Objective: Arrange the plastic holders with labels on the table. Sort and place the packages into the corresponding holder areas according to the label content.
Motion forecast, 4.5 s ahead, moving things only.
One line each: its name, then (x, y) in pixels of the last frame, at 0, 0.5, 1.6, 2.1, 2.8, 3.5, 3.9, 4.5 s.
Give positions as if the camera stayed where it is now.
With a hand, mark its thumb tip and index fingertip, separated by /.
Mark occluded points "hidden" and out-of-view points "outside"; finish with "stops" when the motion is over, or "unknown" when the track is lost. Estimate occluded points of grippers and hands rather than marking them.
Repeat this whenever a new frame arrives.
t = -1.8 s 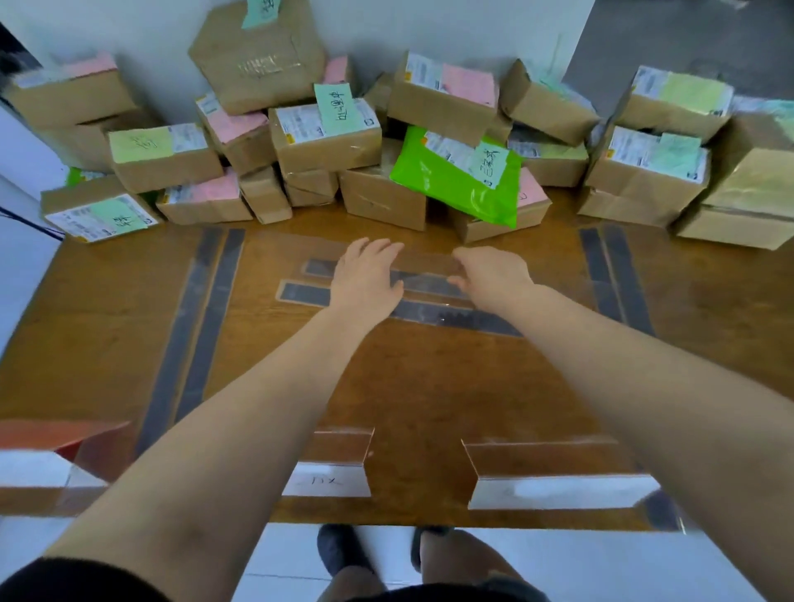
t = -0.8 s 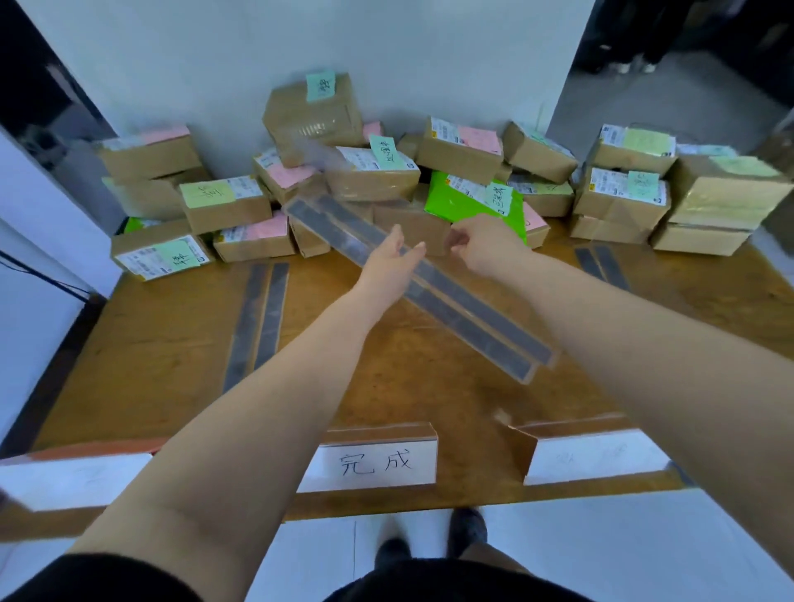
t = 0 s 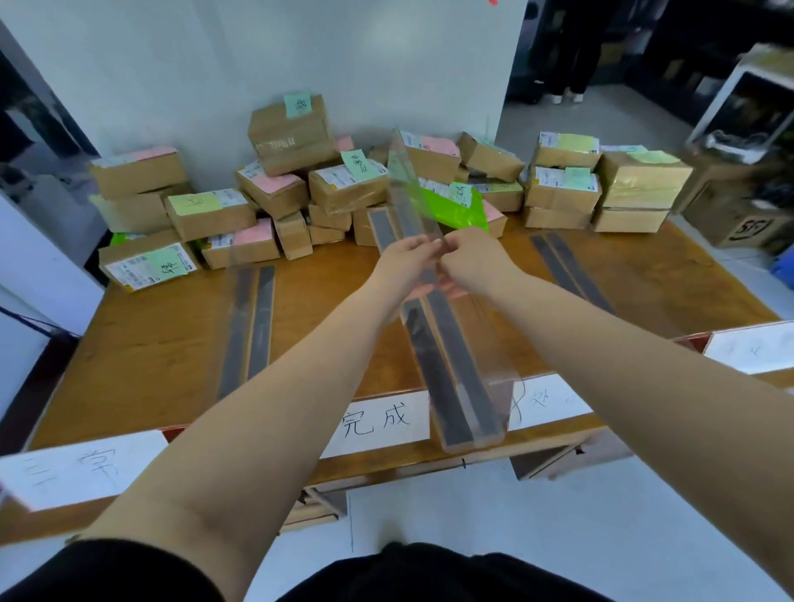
clear plastic divider with dark strips: (432, 317) (458, 358) (445, 343) (444, 337) (475, 295) stops
left hand: (441, 243)/(434, 242) (469, 286)/(462, 289) (451, 299)/(439, 290) (449, 288)/(436, 279) (539, 237)/(523, 221) (779, 160)/(766, 117) outside/(790, 116) outside
right hand: (446, 270)/(435, 269) (466, 309)/(456, 311) (443, 321)/(438, 317) (440, 311)/(435, 308) (568, 250)/(566, 231) outside outside outside

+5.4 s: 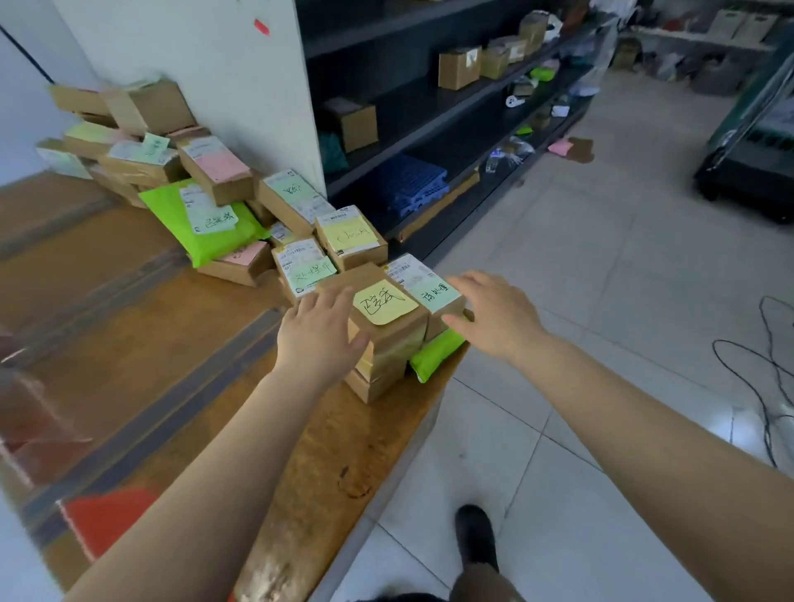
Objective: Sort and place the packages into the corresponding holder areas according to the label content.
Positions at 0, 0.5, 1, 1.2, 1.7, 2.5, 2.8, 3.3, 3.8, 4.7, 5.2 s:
cardboard box with large yellow note: (382, 313) (373, 311) (374, 316) (376, 311) (361, 326) outside hidden hidden hidden outside outside
cardboard box with shipping label and green note: (424, 292) (422, 289) (420, 290) (418, 286) (412, 293) outside outside outside outside outside outside
left hand: (370, 320)/(351, 278) (367, 315)/(326, 320) (371, 324)/(350, 324) (370, 321)/(356, 315) (359, 348)/(318, 341) unknown
right hand: (442, 310)/(444, 270) (430, 291)/(428, 283) (432, 295)/(426, 290) (433, 294)/(427, 286) (431, 304)/(420, 291) outside outside outside outside outside outside

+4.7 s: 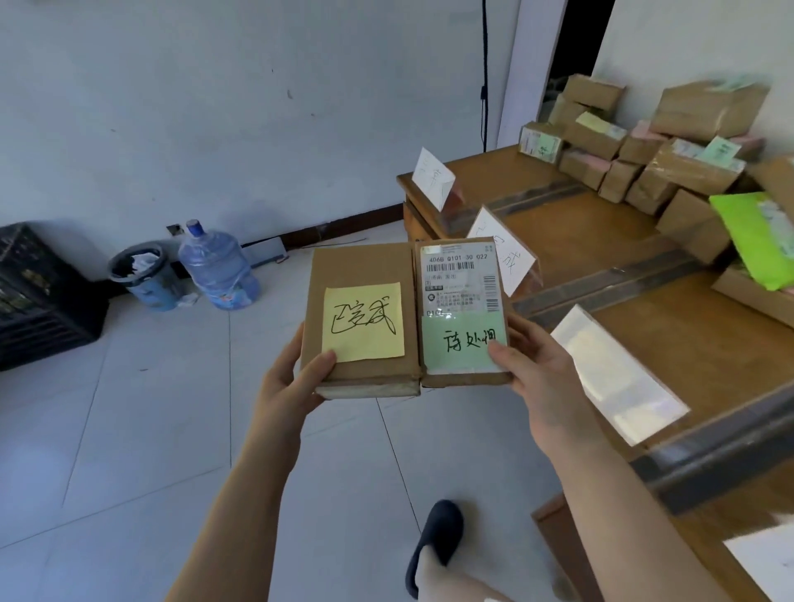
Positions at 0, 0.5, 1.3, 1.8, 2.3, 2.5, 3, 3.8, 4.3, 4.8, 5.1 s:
cardboard box with large yellow note: (362, 319) (409, 218) (522, 167) (542, 212) (533, 242) (533, 243) (533, 233) (535, 225) (518, 217) stops
cardboard box with shipping label and green note: (463, 312) (489, 175) (556, 108) (580, 132) (581, 150) (577, 147) (565, 137) (562, 143) (561, 138) (595, 143) (656, 201)
left hand: (333, 360)/(329, 318) (396, 207)/(387, 191) (490, 126)/(494, 120) (517, 166)/(519, 163) (516, 196)/(516, 195) (515, 198)/(516, 197) (525, 192)/(531, 182) (530, 211)/(544, 192) (545, 178)/(552, 174) (584, 173)/(609, 149) (633, 237)/(664, 205)
right hand: (484, 339)/(491, 313) (504, 209)/(515, 191) (567, 147)/(582, 136) (587, 165)/(602, 163) (585, 177)/(601, 179) (581, 176)/(595, 176) (569, 171)/(585, 167) (567, 177)/(582, 170) (565, 169)/(584, 170) (605, 192)/(630, 192) (668, 263)/(699, 256)

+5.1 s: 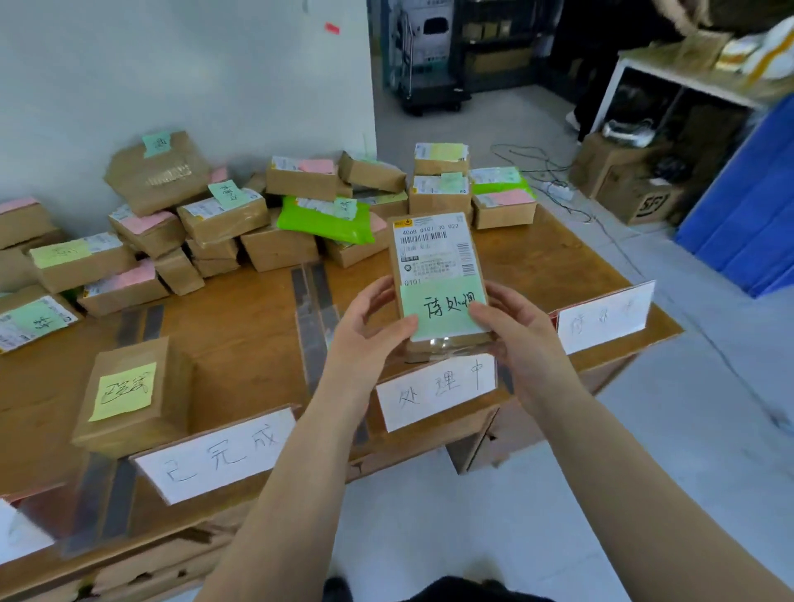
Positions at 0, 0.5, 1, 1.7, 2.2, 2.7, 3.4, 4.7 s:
cardboard box with shipping label and green note: (439, 283) (561, 261) (563, 211) (523, 256) (508, 286) (511, 299) stops
left hand: (418, 316)/(398, 274) (548, 287)/(528, 249) (553, 224)/(533, 205) (526, 261)/(505, 246) (516, 285)/(509, 276) (542, 228)/(516, 216) (570, 191)/(546, 168) (546, 187)/(517, 180)
right hand: (466, 304)/(473, 281) (594, 276)/(599, 253) (588, 217)/(587, 206) (545, 268)/(540, 262) (532, 297)/(527, 292) (556, 228)/(544, 219) (602, 178)/(589, 159) (554, 172)/(532, 159)

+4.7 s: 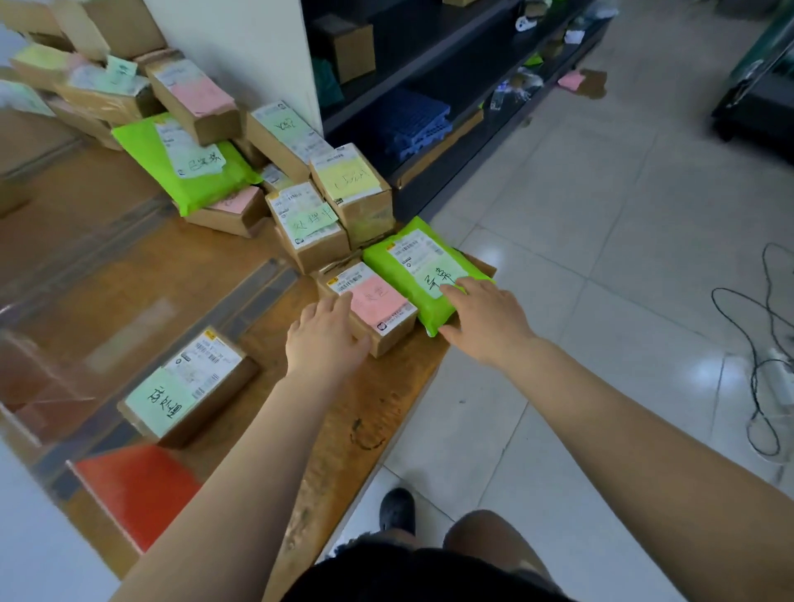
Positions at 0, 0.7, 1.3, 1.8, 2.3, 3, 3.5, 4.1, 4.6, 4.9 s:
cardboard box with shipping label and pink note: (370, 304) (366, 300) (354, 353) (139, 587) outside outside (63, 365) (243, 400) (259, 409) (265, 414)
bright green mailer bag with green note: (426, 271) (417, 277) (406, 316) (262, 434) (67, 531) (13, 369) (162, 405) (314, 391) (326, 386) (335, 388)
left hand: (366, 327)/(347, 283) (377, 303)/(349, 309) (372, 361)/(319, 370) outside outside outside outside (210, 411)/(217, 370) (217, 414)/(240, 389) (236, 443)/(257, 386)
right hand: (438, 323)/(440, 277) (433, 276)/(434, 250) (425, 321)/(409, 300) (296, 471)/(264, 411) outside/(74, 499) outside/(56, 330) (104, 456)/(224, 384) (287, 421)/(349, 397) (311, 411)/(351, 391) (319, 414)/(358, 394)

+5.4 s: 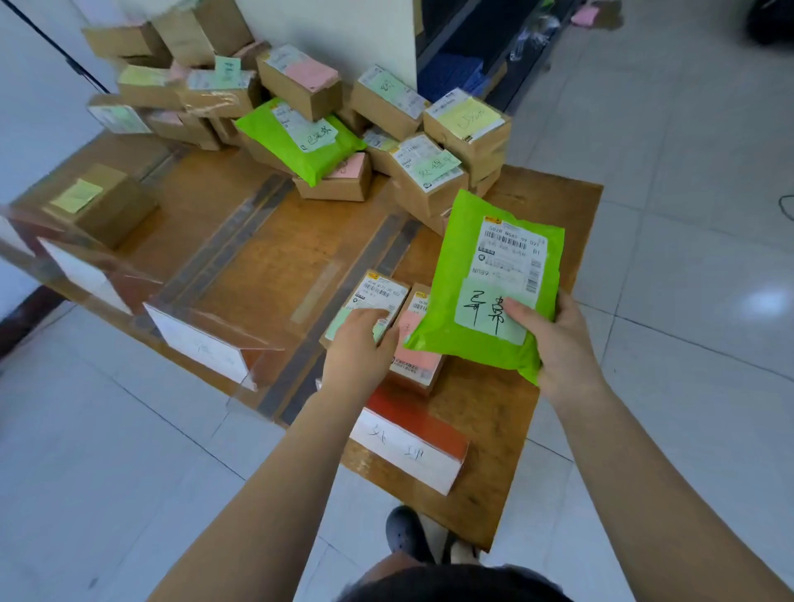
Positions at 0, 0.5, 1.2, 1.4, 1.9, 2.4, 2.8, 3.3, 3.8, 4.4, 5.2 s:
bright green mailer bag with green note: (494, 283) (342, 264) outside outside outside outside outside (17, 143) (90, 193) (104, 202) (104, 202)
left hand: (393, 324)/(386, 306) (267, 311)/(243, 274) outside outside outside outside outside outside outside/(12, 156) (8, 134)/(25, 127) (53, 18)/(67, 9)
right hand: (497, 304)/(517, 279) (306, 309)/(360, 252) outside outside outside outside outside outside (7, 162)/(39, 155) (26, 142)/(61, 136) (80, 20)/(114, 16)

